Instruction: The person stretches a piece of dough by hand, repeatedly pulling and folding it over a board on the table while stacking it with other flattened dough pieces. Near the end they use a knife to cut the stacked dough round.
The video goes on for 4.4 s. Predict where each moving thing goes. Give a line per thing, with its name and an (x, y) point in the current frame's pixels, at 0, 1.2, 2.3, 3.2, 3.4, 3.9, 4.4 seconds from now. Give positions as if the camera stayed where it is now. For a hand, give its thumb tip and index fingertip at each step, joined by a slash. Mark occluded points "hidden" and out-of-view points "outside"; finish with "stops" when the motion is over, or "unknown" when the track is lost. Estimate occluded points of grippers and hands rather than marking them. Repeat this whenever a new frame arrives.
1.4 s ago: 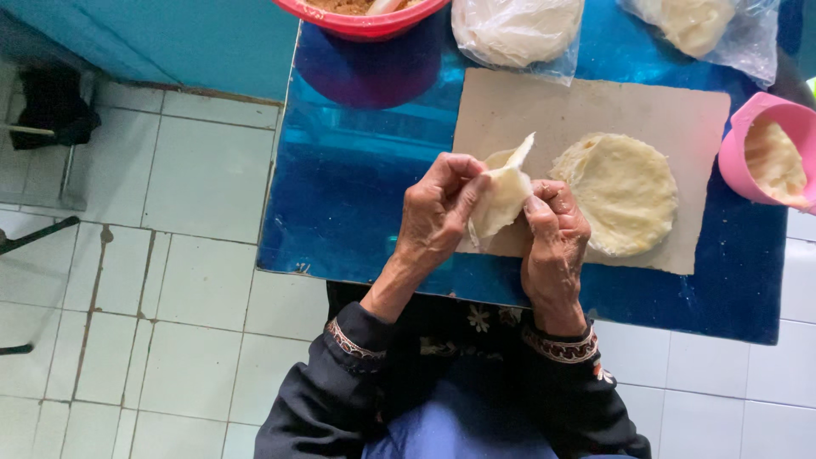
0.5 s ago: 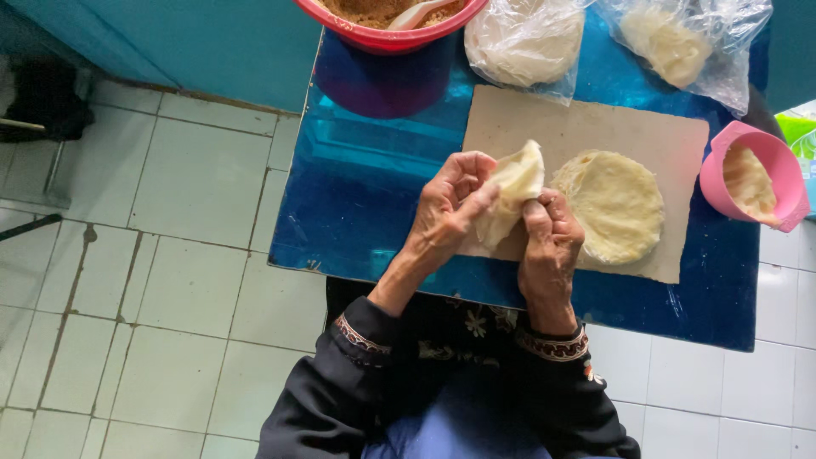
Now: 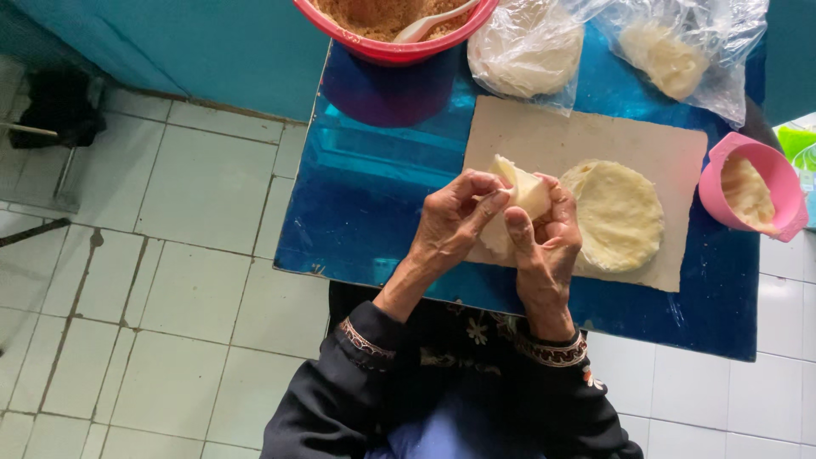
thin round dough sheet: (524, 193) (515, 199) (513, 222) (722, 224) (647, 194) (614, 217) (607, 214)
thin round dough sheet: (513, 190) (502, 202) (472, 184) (461, 193) stops
left hand: (502, 198)/(499, 191) (511, 202)/(508, 192) (454, 159)/(460, 155) (448, 158)/(454, 155) (447, 158)/(454, 156) (452, 159)/(457, 157) (454, 160)/(459, 158)
right hand: (519, 211)/(531, 189) (521, 218)/(525, 197) (558, 222)/(550, 213) (751, 205)/(741, 187) (708, 191)/(697, 171) (649, 222)/(665, 203) (639, 196)/(645, 180)

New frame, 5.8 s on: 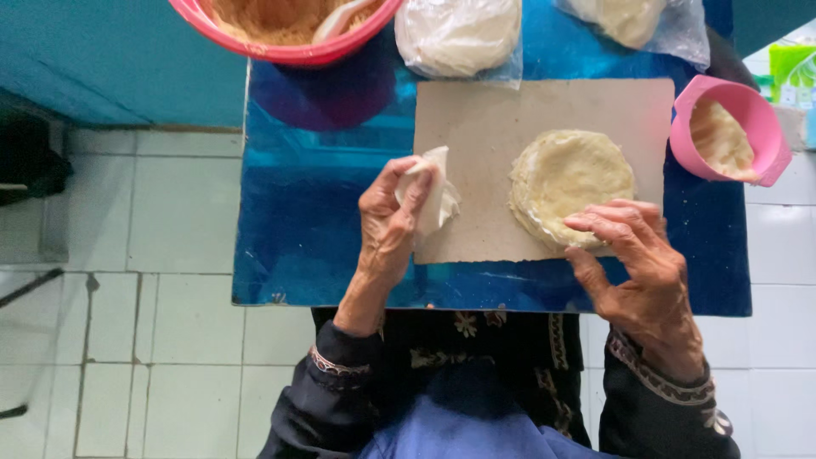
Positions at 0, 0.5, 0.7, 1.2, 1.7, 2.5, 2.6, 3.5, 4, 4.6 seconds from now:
thin round dough sheet: (431, 191) (524, 270) (553, 298) (613, 295) (583, 166) (570, 188) (567, 188) (563, 187) (573, 165) (583, 175)
left hand: (428, 174)/(434, 164) (506, 225)/(523, 228) (531, 252)/(550, 256) (592, 287)/(591, 269) (557, 176)/(573, 174) (554, 223)/(547, 211) (553, 217)/(553, 200) (547, 198)/(539, 143) (550, 189)/(552, 150) (550, 179)/(536, 106)
right hand: (565, 251)/(570, 215) (573, 270)/(553, 260) (620, 292)/(593, 287) (663, 303)/(659, 294) (632, 190)/(647, 180) (619, 232)/(614, 208) (593, 225)/(597, 205) (590, 165)/(614, 137) (614, 179)/(644, 132) (558, 234)/(563, 211)

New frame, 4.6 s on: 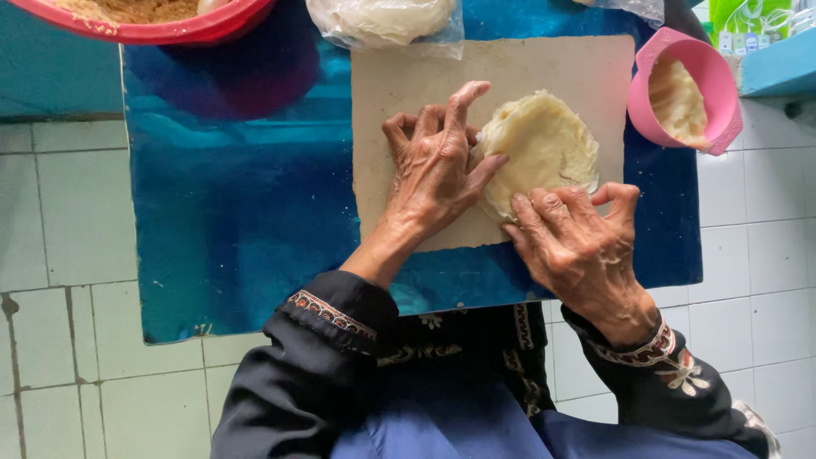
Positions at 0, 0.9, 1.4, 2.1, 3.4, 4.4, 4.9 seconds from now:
thin round dough sheet: (538, 153) (512, 160) (507, 171) stops
stack of dough rounds: (537, 159) (512, 165) (507, 173) stops
black-handled knife: outside outside outside outside (543, 218) (538, 210) (536, 214)
left hand: (503, 161)/(482, 80) (488, 149)/(466, 57) (490, 154)/(478, 71) (519, 226)/(516, 125) (446, 123)/(434, 72) (483, 196)/(486, 130) (471, 179)/(464, 124)
right hand: (514, 223)/(518, 199) (476, 224)/(482, 209) (562, 225)/(560, 199) (662, 13)/outside (551, 272)/(563, 227) stops

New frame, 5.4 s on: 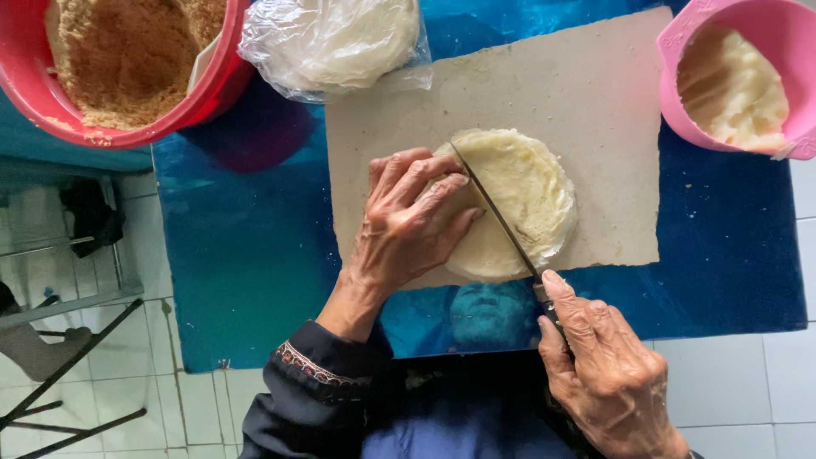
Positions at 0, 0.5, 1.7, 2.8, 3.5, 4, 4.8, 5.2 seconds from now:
black-handled knife: (525, 258) (514, 258) (500, 248) (497, 247) (513, 260) (525, 278) (529, 287) (550, 327)
left hand: (473, 213)/(465, 181) (472, 216)/(465, 194) (472, 215)/(463, 196) (471, 213)/(462, 189) (503, 254)/(477, 213) (502, 252)/(474, 201) stops
right hand: (549, 315)/(551, 271) (546, 323)/(542, 267) (541, 314)/(531, 255) (547, 305)/(536, 244) (535, 307)/(527, 249) (552, 329)/(547, 272) (552, 336)/(547, 285) (579, 376)/(575, 324)

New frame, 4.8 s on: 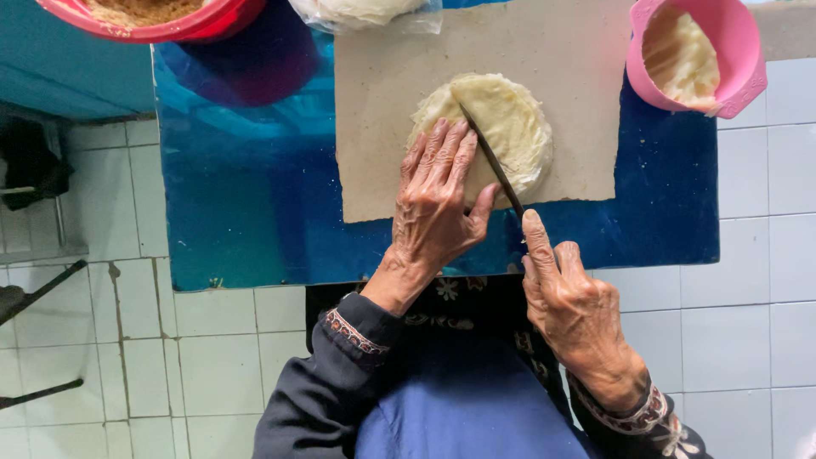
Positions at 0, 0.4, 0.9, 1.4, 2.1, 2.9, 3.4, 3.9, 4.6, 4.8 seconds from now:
black-handled knife: (516, 205) (534, 237) (538, 246) (544, 258) (552, 278) (572, 310) (527, 205) (517, 192) (506, 173) (490, 153)
left hand: (491, 188)/(471, 130) (489, 187)/(471, 133) (488, 184)/(470, 132) (488, 183)/(469, 129) (486, 181)/(470, 129) (489, 180)/(467, 126) (488, 172)/(454, 114) (482, 173)/(451, 114) stops
right hand: (527, 262)/(528, 212) (547, 294)/(549, 244) (549, 308)/(552, 260) (555, 316)/(558, 267) (565, 335)/(568, 290) (582, 366)/(590, 313) (538, 261)/(548, 210) (531, 249)/(535, 196) (518, 232)/(513, 174) (510, 219)/(506, 161)

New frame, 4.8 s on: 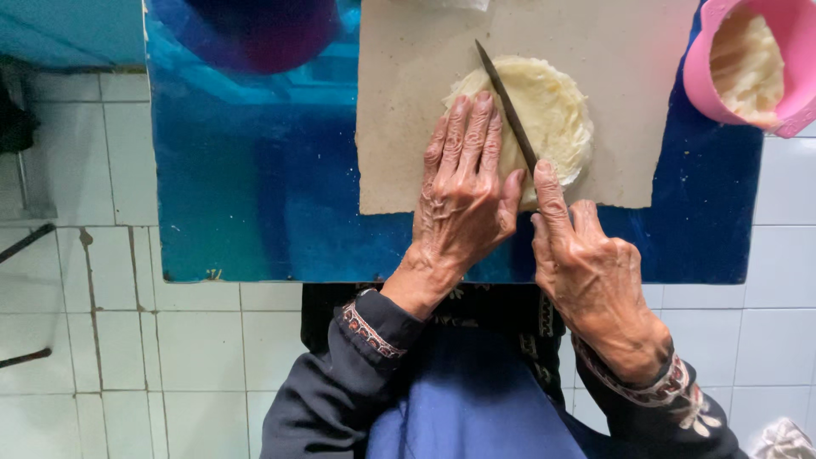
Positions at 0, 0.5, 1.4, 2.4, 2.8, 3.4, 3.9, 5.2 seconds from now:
black-handled knife: (529, 153) (542, 180) (533, 163) (543, 187) (547, 198) (553, 230) (559, 263) (565, 273)
left hand: (514, 176)/(492, 108) (517, 172)/(493, 106) (512, 159)/(492, 86) (511, 157)/(491, 81) (509, 158)/(490, 83) (516, 171)/(488, 80) stops
right hand: (541, 226)/(548, 164) (549, 247)/(554, 189) (538, 233)/(547, 173) (546, 246)/(553, 189) (552, 256)/(559, 202) (553, 290)/(564, 241) (557, 317)/(571, 270) (569, 331)/(586, 288)

